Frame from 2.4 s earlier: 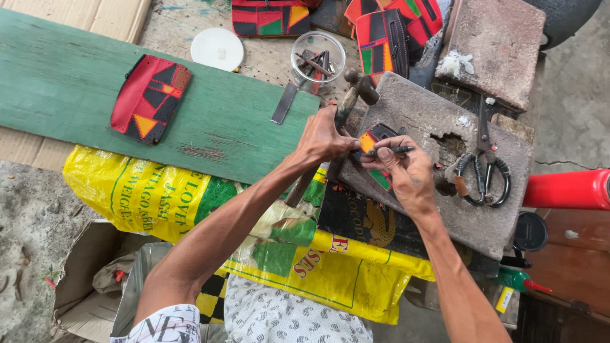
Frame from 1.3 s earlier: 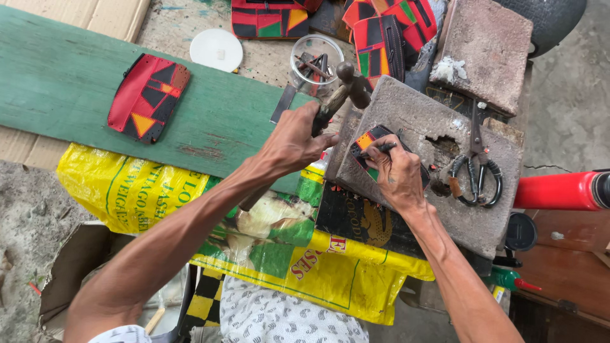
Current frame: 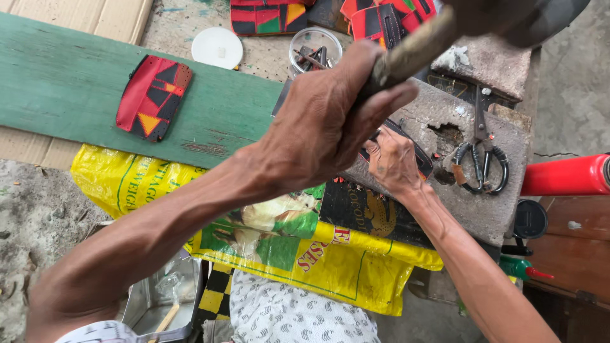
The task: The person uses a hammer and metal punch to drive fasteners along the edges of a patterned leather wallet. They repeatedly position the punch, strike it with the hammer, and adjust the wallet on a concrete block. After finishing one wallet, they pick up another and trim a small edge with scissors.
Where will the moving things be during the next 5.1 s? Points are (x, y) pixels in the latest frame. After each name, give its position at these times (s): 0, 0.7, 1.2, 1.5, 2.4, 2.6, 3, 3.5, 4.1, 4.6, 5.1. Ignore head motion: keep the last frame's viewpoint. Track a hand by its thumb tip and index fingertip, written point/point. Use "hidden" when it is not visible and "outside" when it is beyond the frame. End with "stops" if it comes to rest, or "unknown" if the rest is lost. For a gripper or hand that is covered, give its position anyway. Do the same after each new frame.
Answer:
ball-peen hammer: (405, 59) (341, 134) (340, 133) (341, 132) (381, 109) (409, 65) (346, 135) (348, 124) (346, 112) stops
metal punch: hidden (386, 136) (385, 137) (382, 140) (380, 139) (381, 140) (383, 141) (425, 145) (427, 147) (385, 144) (383, 144)
patchwork leather wallet: (408, 149) (408, 149) (408, 149) (408, 149) (408, 149) (408, 149) (408, 149) (408, 149) (384, 146) (379, 139) (375, 140)
left hand: (396, 106)/(368, 97) (335, 146)/(319, 145) (334, 146)/(319, 142) (334, 148)/(318, 142) (377, 127)/(352, 122) (407, 111)/(385, 98) (338, 146)/(321, 142) (340, 140)/(327, 140) (354, 139)/(340, 123) stops
right hand: (366, 140)/(366, 134) (372, 136)/(378, 141) (374, 139)/(377, 140) (370, 141)/(376, 142) (371, 142)/(374, 141) (376, 143)/(375, 139) (374, 145)/(375, 140) (417, 140)/(414, 143) (417, 140)/(419, 143) (374, 144)/(376, 144) (371, 144)/(373, 145)

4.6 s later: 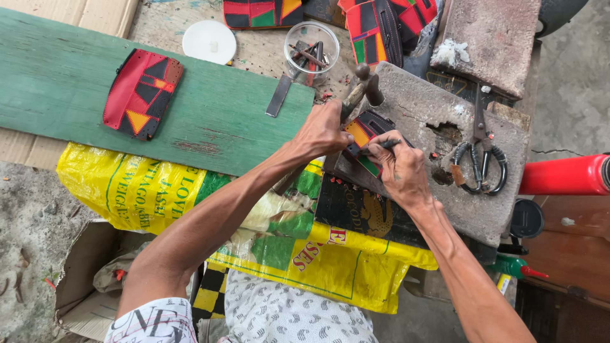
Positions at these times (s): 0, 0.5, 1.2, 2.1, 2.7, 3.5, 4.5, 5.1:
ball-peen hammer: (345, 111) (343, 111) (346, 110) (367, 125) (368, 128) (346, 126) (337, 117) (341, 116)
metal punch: (383, 146) (381, 146) (375, 146) (376, 146) (371, 150) (372, 143) (476, 121) (487, 120)
patchwork leather wallet: (377, 143) (373, 143) (377, 143) (396, 153) (396, 153) (396, 153) (381, 154) (382, 154)
left hand: (348, 136)/(335, 122) (349, 138)/(338, 120) (356, 132)/(338, 121) (365, 147)/(343, 141) (358, 151)/(336, 140) (343, 148)/(323, 139) (354, 141)/(335, 125) (355, 142)/(339, 122)
right hand: (371, 146)/(374, 146) (369, 147)/(371, 147) (363, 146)/(365, 148) (366, 147)/(370, 146) (365, 154)/(365, 153) (364, 150)/(368, 145) (468, 114)/(460, 116) (482, 115)/(488, 113)

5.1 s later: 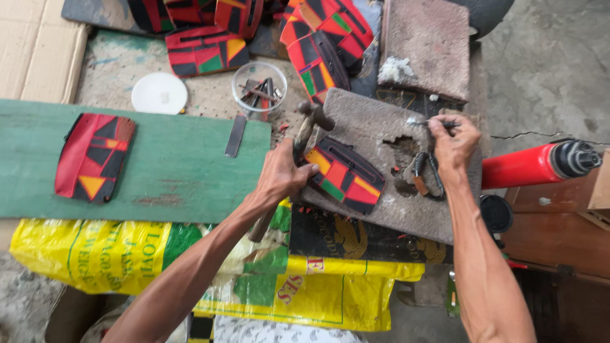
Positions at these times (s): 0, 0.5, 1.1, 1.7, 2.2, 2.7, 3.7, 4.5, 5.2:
ball-peen hammer: (299, 145) (300, 133) (301, 132) (301, 134) (303, 133) (274, 135) (333, 158) (298, 170) (303, 159)
metal punch: (438, 124) (367, 175) (340, 171) (345, 172) (338, 171) (339, 171) hidden (339, 166) (347, 173)
patchwork leather wallet: (344, 175) (333, 173) (326, 164) (323, 165) (320, 169) (321, 209) stops
left hand: (316, 168)/(298, 150) (307, 159)/(294, 151) (314, 161)/(297, 151) (311, 162)/(297, 155) (320, 162)/(297, 147) (288, 149)/(266, 154) (320, 186)/(296, 174) (288, 187)/(275, 181) (300, 172)/(281, 171)
right hand: (433, 120)/(438, 118) (371, 167)/(369, 167) (331, 172)/(337, 169) (344, 170)/(346, 170) (328, 170)/(332, 170) (326, 172)/(332, 170) (327, 172)/(327, 169) (331, 167)/(337, 165) (334, 174)/(337, 174)

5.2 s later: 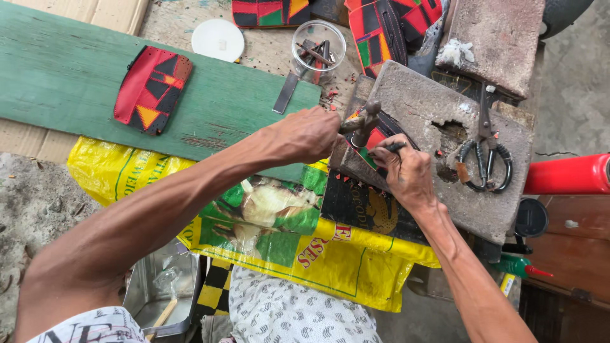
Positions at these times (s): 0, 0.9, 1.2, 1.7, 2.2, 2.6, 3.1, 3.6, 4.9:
ball-peen hammer: (349, 126) (384, 115) (410, 101) (401, 93) (343, 130) (356, 125) (343, 115) (359, 119) (350, 127)
left hand: (344, 138)/(323, 135) (374, 136)/(350, 126) (395, 136)/(370, 119) (401, 124)/(388, 109) (332, 144)/(316, 134) (338, 138)/(328, 133) (336, 132)/(316, 126) (352, 137)/(332, 127) (340, 141)/(324, 137)
right hand: (377, 146)/(379, 148) (369, 147)/(377, 149) (374, 148)/(378, 147) (371, 147)/(376, 148) (378, 135)/(380, 138) (383, 143)/(383, 145) (375, 142)/(380, 143) (370, 145)/(377, 145) (385, 135)/(390, 141)

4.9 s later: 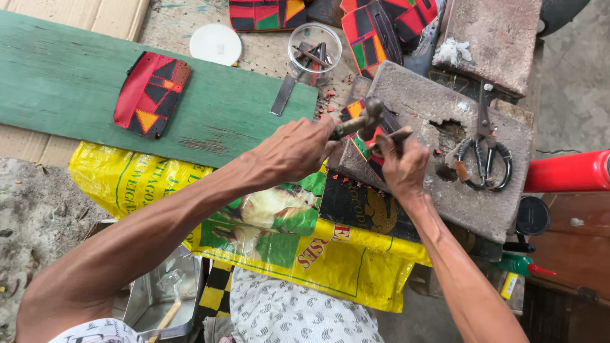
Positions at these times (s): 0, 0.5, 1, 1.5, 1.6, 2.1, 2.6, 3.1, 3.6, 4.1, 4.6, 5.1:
ball-peen hammer: (346, 128) (351, 130) (351, 130) (368, 113) (397, 103) (391, 55) (340, 122) (353, 132) (353, 122) (351, 124) (367, 118) (378, 131)
metal punch: (393, 138) (390, 147) (388, 146) (384, 147) (382, 148) (381, 146) (389, 132) (401, 133) (391, 145) (386, 146) stops
left hand: (336, 141)/(320, 139) (330, 141)/(323, 138) (328, 144)/(322, 138) (356, 134)/(337, 129) (377, 133)/(355, 126) (390, 109)/(370, 103) (337, 139)/(317, 130) (334, 142)/(324, 139) (335, 134)/(327, 132) (332, 136)/(326, 126) (353, 137)/(332, 131) (368, 151)/(345, 139)
right hand: (382, 135)/(388, 141) (380, 145)/(383, 147) (376, 146)/(380, 146) (372, 147)/(378, 147) (373, 149)/(377, 148) (372, 148)/(379, 148) (377, 134)/(377, 135) (396, 130)/(393, 135) (383, 145)/(383, 146) (374, 145)/(377, 146) stops

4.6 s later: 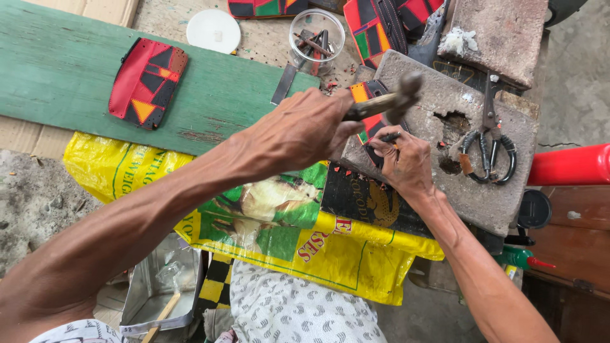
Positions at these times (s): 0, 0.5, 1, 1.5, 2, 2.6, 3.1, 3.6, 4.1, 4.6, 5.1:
ball-peen hammer: (370, 108) (381, 122) (369, 124) (377, 123) (345, 128) (342, 123) (336, 120) (338, 120) (339, 119) (377, 129) (411, 102)
metal punch: (386, 138) (384, 137) (390, 134) (397, 131) (404, 128) (396, 140) (395, 139) (391, 140) stops
left hand: (355, 127)/(333, 122) (370, 143)/(346, 130) (361, 142)/(346, 133) (367, 141)/(345, 130) (334, 140)/(316, 131) (325, 134)/(314, 128) (329, 136)/(311, 126) (330, 135)/(312, 125) (331, 134)/(313, 123) (372, 146)/(349, 138) (403, 129)/(378, 122)
right hand: (373, 137)/(379, 138) (373, 139)/(378, 137) (373, 138)/(374, 139) (371, 138)/(379, 142) (398, 119)/(393, 125) (388, 140)/(385, 142) (388, 140)/(387, 140) (383, 139)/(383, 139) (386, 140)/(380, 141) (379, 140)/(379, 138) (379, 141)/(387, 143)

